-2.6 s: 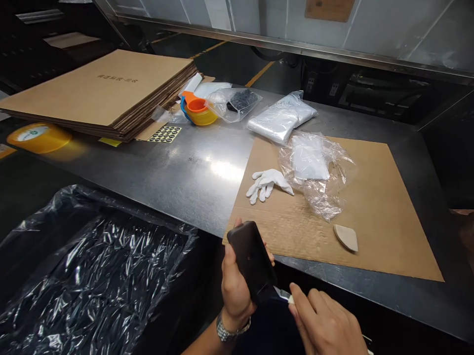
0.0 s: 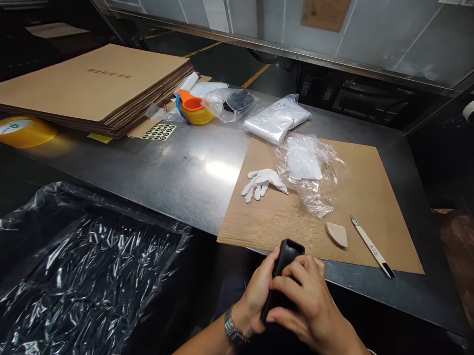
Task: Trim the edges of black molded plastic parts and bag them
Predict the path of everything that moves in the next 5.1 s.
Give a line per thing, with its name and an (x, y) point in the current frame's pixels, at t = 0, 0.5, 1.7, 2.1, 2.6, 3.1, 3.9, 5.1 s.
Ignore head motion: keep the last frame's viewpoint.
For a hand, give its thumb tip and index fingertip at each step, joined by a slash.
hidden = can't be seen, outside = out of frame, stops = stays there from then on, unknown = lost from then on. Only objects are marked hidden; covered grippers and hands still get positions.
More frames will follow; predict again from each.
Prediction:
black molded plastic part: (282, 278) (289, 296) (280, 282) (283, 290) (286, 279) (293, 222) stops
left hand: (281, 249)/(297, 255) (288, 260)/(309, 299) (282, 246)/(289, 243) (284, 250)/(291, 250) (291, 244)/(305, 261) (293, 205)/(291, 194) (301, 190)/(306, 176) (312, 181)/(308, 194)
right hand: (268, 315)/(270, 289) (298, 266)/(293, 260) (286, 312)/(302, 245) (296, 280)/(301, 246) (323, 231)/(322, 249) (313, 179)/(309, 179) (314, 176)/(315, 180) (320, 189)/(322, 196)

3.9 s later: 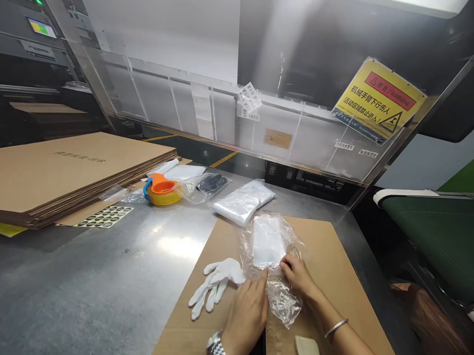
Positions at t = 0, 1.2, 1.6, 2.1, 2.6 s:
black molded plastic part: (261, 340) (261, 340) (261, 340) (259, 338) outside
small clear plastic bag: hidden (272, 299) (261, 311) (227, 321) (242, 341)
left hand: (261, 293)/(268, 270) (269, 285)/(267, 301) (253, 313)/(263, 295) (206, 328)/(214, 315) outside/(241, 343)
right hand: (277, 265)/(279, 269) (278, 294)/(282, 303) (265, 326)/(264, 337) outside/(268, 346) outside

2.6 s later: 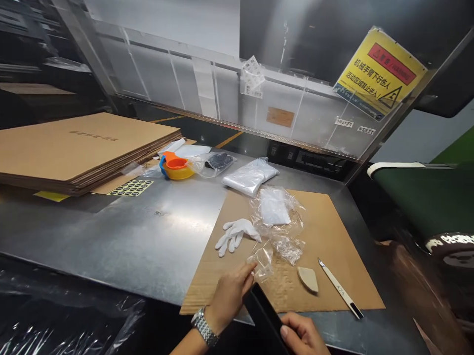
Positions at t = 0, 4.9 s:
left hand: (250, 272)/(259, 265) (276, 259)/(274, 248)
right hand: (281, 328)/(279, 343) (309, 285)/(301, 265)

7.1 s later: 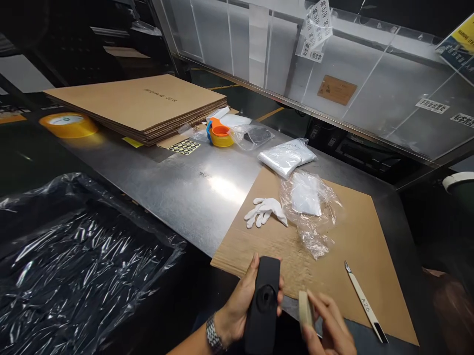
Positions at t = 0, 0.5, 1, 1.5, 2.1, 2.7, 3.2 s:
black molded plastic part: (264, 304) (265, 319) (269, 300) (262, 297) (279, 297) (280, 317) (284, 325)
beige wedge-shaped pad: hidden (283, 294) (283, 314) (282, 336) (327, 274) stops
left hand: (261, 256)/(281, 262) (266, 266)/(293, 284) (266, 257)/(281, 263) (258, 257)/(272, 266) (289, 313)/(279, 269) (285, 334)/(281, 283) (291, 351)/(286, 284)

